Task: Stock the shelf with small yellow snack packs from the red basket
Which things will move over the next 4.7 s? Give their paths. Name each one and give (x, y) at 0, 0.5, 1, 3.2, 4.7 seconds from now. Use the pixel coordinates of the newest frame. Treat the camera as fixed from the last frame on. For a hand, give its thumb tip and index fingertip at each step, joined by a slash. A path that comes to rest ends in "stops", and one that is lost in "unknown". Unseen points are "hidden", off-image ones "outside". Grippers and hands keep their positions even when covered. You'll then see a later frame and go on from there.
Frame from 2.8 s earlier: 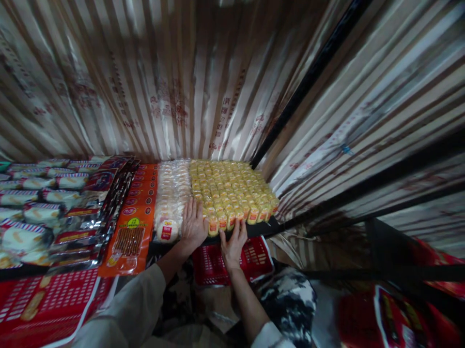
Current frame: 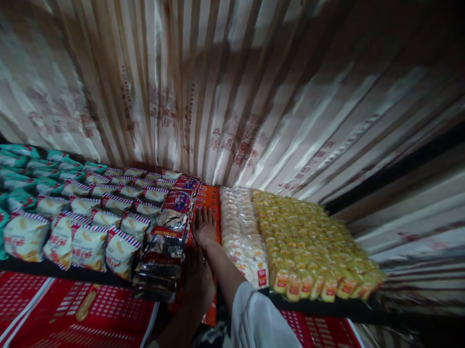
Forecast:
right hand: (192, 221)/(199, 210) (193, 221)/(199, 210) (193, 222)/(200, 210) (161, 223)/(166, 212) (165, 224)/(168, 212)

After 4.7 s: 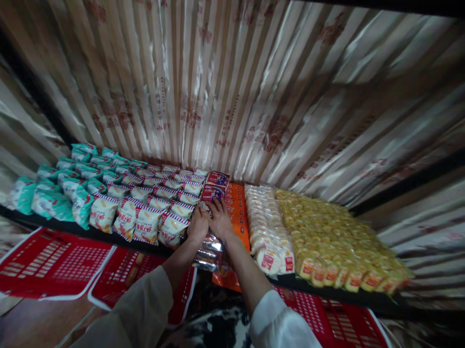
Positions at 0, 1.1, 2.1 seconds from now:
right hand: (206, 212)/(207, 203) (208, 193)/(211, 189) (210, 194)/(208, 187)

